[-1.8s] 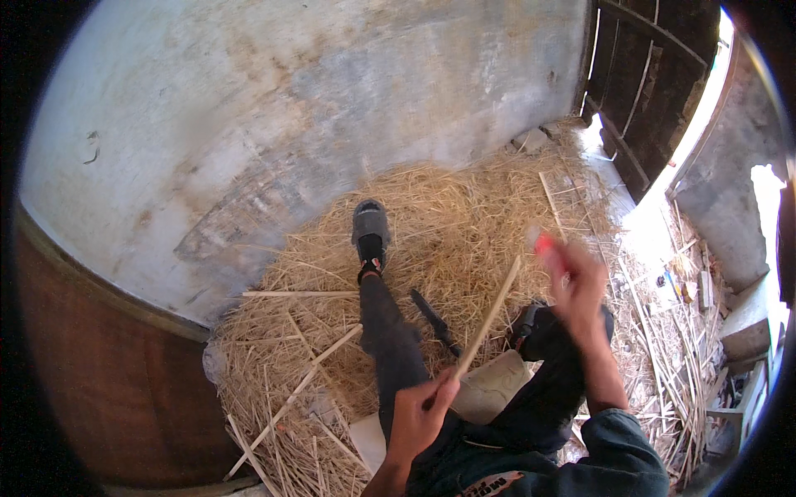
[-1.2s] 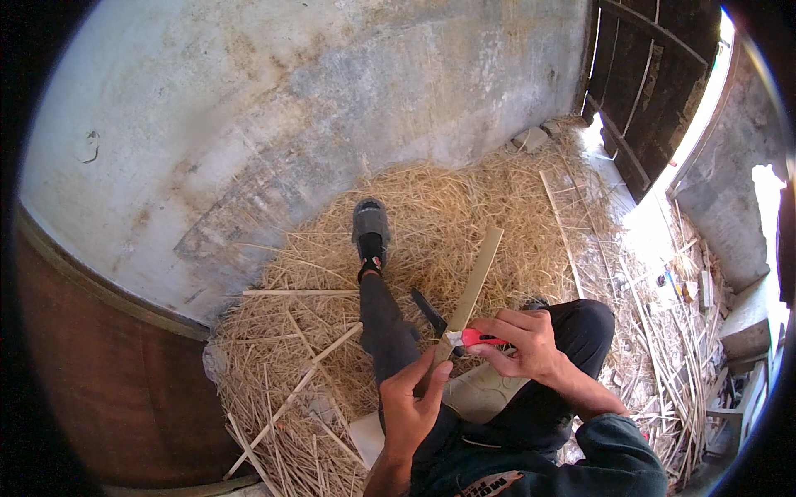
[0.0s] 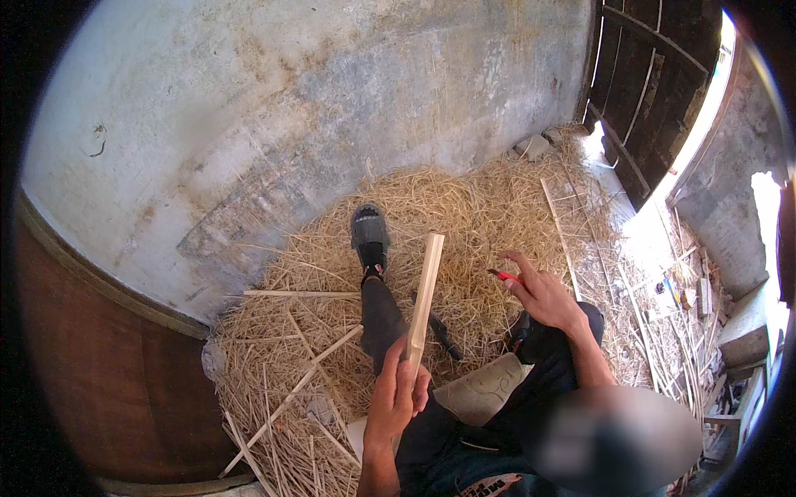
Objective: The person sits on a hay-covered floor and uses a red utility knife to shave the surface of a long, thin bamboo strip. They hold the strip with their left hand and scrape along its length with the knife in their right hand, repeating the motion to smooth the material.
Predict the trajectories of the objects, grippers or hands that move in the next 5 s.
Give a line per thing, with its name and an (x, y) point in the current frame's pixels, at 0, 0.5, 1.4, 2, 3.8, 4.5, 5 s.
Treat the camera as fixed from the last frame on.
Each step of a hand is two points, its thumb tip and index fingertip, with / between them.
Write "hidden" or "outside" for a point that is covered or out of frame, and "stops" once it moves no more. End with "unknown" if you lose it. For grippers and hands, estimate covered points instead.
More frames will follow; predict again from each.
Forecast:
long bamboo strip: (415, 342) (424, 340) (444, 323) (197, 464) (483, 301) (511, 306) (519, 296)
red utility knife: (507, 280) (495, 278) (501, 278) (499, 281) (527, 281) (572, 261) (602, 247)
left hand: (406, 361)/(411, 334) (414, 359)/(421, 332) (427, 341)/(439, 318) (128, 487)/(110, 444) (450, 341)/(450, 340) (417, 406)/(401, 364) (357, 423)/(349, 417)
right hand: (512, 281)/(508, 258) (497, 285)/(485, 264) (488, 284)/(490, 267) (487, 288)/(485, 270) (509, 267)/(494, 266) (564, 236)/(552, 234) (607, 217)/(594, 209)

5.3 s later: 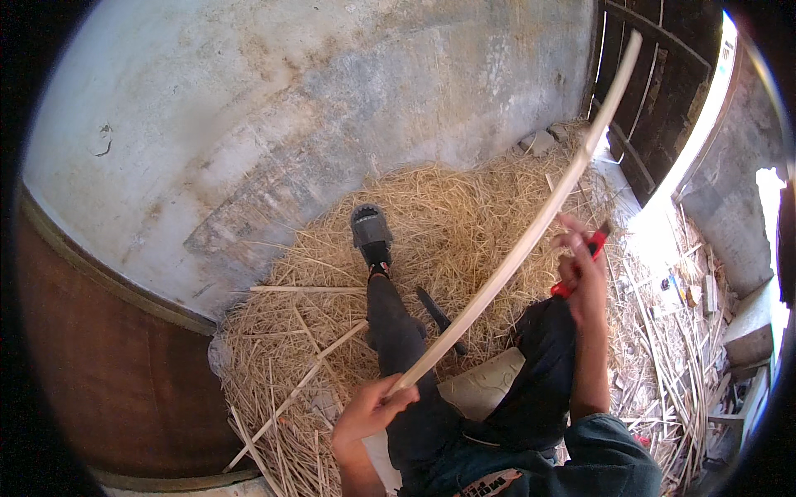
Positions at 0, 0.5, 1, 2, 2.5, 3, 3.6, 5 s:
long bamboo strip: (537, 230) (535, 181) (518, 175) (507, 178) (499, 178) (484, 174) (480, 177) (508, 181)
red utility knife: (582, 260) (538, 282) (495, 326) (481, 343) (478, 342) (475, 333) (477, 326) (495, 320)
left hand: (414, 391)/(414, 394) (472, 354)/(456, 359) (470, 345)/(451, 347) (462, 346)/(449, 355) (456, 347)/(446, 359) (449, 348)/(440, 359) (451, 357)/(440, 370) (452, 364)/(442, 372)
right hand: (573, 239)/(563, 220) (490, 287)/(492, 253) (481, 340)/(485, 314) (471, 354)/(472, 325) (468, 352)/(470, 324) (463, 343)/(466, 317) (472, 320)/(478, 299) (479, 332)/(486, 307)

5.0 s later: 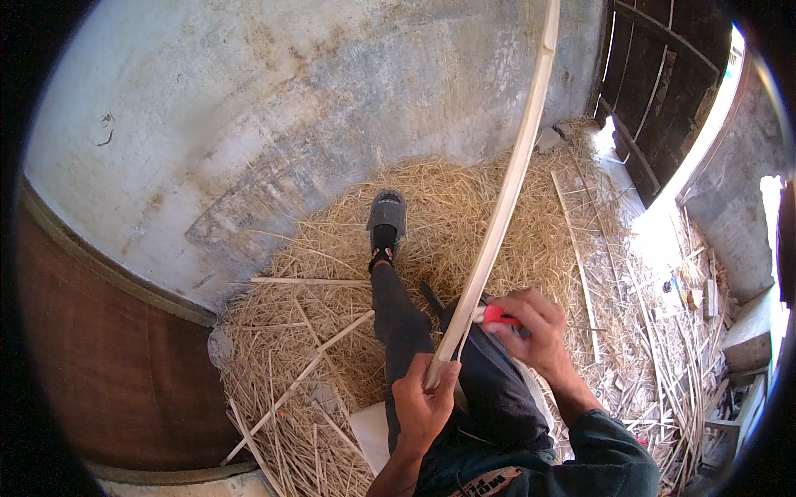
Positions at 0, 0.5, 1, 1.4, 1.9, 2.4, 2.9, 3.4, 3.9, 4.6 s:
long bamboo strip: (515, 176) (534, 179) (540, 198) (480, 187) (473, 171) (494, 168) (499, 172) (537, 196) (467, 186) (527, 185)
red utility knife: (500, 317) (509, 307) (566, 230) (558, 266) (484, 337) (474, 337) (484, 325) (568, 209) (520, 295) (509, 300)
left hand: (456, 361)/(445, 369) (452, 367)/(445, 375) (447, 384)/(438, 396) (436, 376)/(430, 387) (463, 353)/(447, 355) (465, 348)/(452, 353) (462, 351)/(445, 368) (465, 384)/(453, 396) (435, 369)/(431, 381) (453, 378)/(440, 390)
right hand: (483, 329)/(491, 304) (493, 317)/(502, 293) (550, 231)/(558, 220) (549, 262)/(558, 259) (476, 347)/(479, 321) (468, 347)/(471, 322) (473, 336)/(479, 313) (557, 223)/(560, 215) (504, 299)/(510, 284) (492, 309)/(501, 291)

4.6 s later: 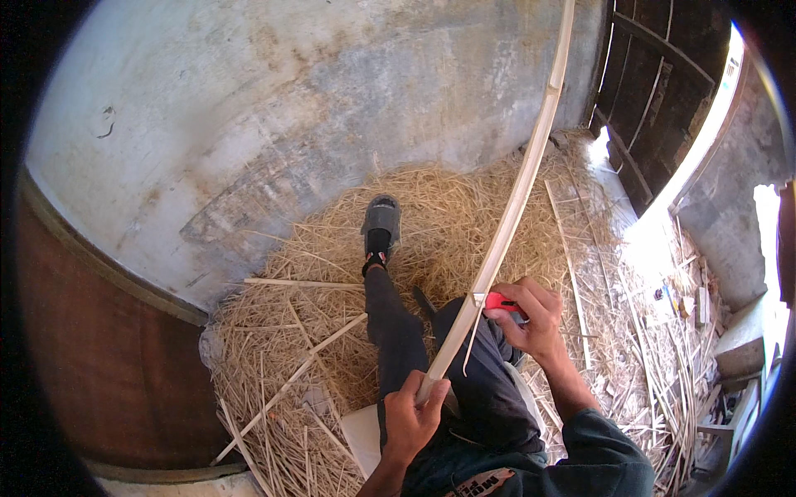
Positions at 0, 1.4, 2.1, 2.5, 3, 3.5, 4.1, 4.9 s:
long bamboo strip: (522, 191) (532, 194) (524, 183) (510, 183) (508, 190) (556, 231) (524, 194) (512, 189)
red utility knife: (502, 303) (523, 271) (498, 315) (489, 318) (490, 315) (571, 231) (498, 324) (477, 341)
left hand: (446, 380)/(433, 391) (441, 374)/(433, 372) (458, 343)/(459, 359) (456, 346)/(453, 360) (449, 359)/(446, 371) (445, 395)/(443, 408) (443, 368)/(448, 388) (455, 362)/(451, 372)
right hand: (485, 311)/(495, 293) (491, 273)/(494, 266) (482, 326)/(489, 300) (475, 329)/(483, 305) (476, 322)/(485, 304) (565, 221)/(560, 216) (480, 334)/(487, 312) (466, 351)/(473, 327)

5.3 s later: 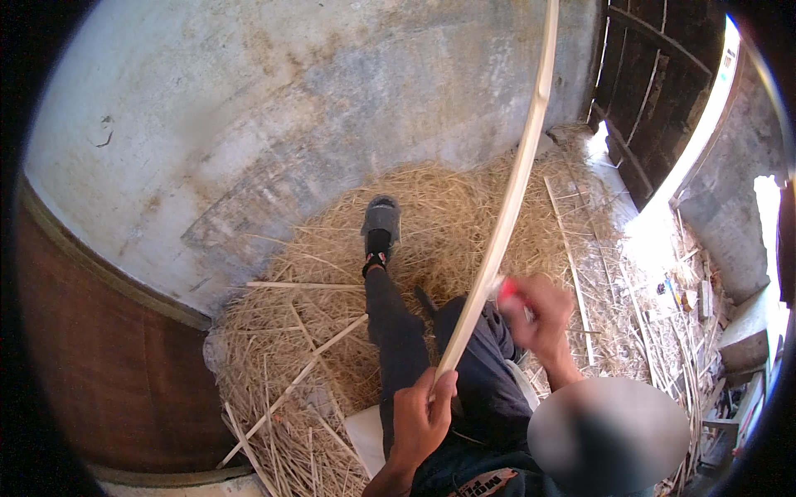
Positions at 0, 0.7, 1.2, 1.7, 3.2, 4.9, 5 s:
long bamboo strip: (515, 194) (527, 201) (513, 202) (510, 202) (504, 251) stops
red utility knife: (511, 292) (529, 283) (506, 309) (490, 324) (529, 254) (534, 244) (535, 244)
left hand: (452, 375)/(451, 385) (450, 367)/(450, 371) (459, 348)/(459, 350) (458, 350)/(458, 356) (439, 387)/(441, 400) (448, 393)/(442, 408) (449, 392)/(442, 407)
right hand: (498, 298)/(505, 282) (492, 290)/(493, 265) (487, 320)/(494, 292) (475, 334)/(483, 310) (528, 257)/(516, 258) (521, 247)/(529, 233) (521, 248)/(530, 233)

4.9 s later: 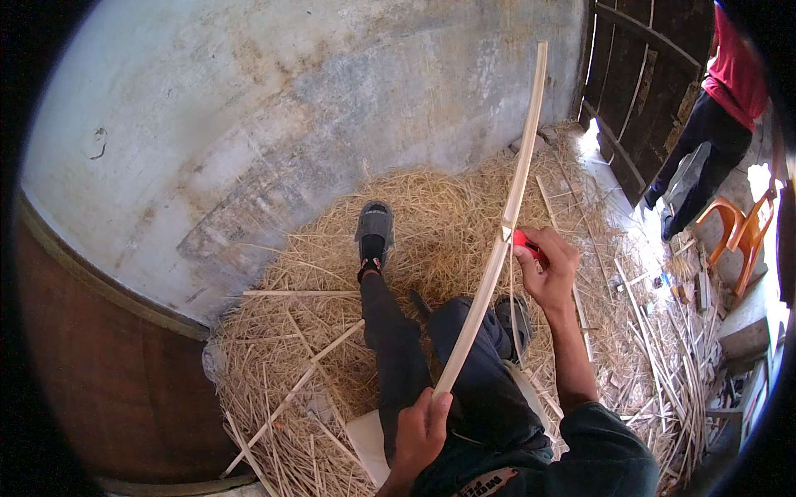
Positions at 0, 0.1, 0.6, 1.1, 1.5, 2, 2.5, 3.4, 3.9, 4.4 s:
long bamboo strip: (498, 256) (497, 257) (498, 258) (499, 261) (498, 263) (504, 268) (470, 258) (278, 281) (265, 390) (318, 417)
red utility knife: (526, 244) (527, 243) (538, 245) (548, 256) (543, 254) (528, 265) (534, 268) (578, 341) (578, 341) (588, 339)
left hand: (446, 394)/(440, 409) (446, 394)/(441, 409) (438, 390)/(434, 410) (436, 384)/(428, 396) (436, 385)/(425, 399) (439, 385)/(437, 399) (423, 381)/(426, 397) (300, 369)/(301, 373) (295, 446)/(283, 449) (328, 429)/(327, 429)
right hand: (513, 247)/(521, 232) (513, 247)/(521, 232) (542, 244)/(523, 246) (520, 247)/(522, 240) (522, 242)/(520, 247) (529, 241)/(524, 251) (533, 243)/(526, 248) (569, 333)/(573, 333) (572, 339)/(576, 341) (581, 334)/(585, 335)

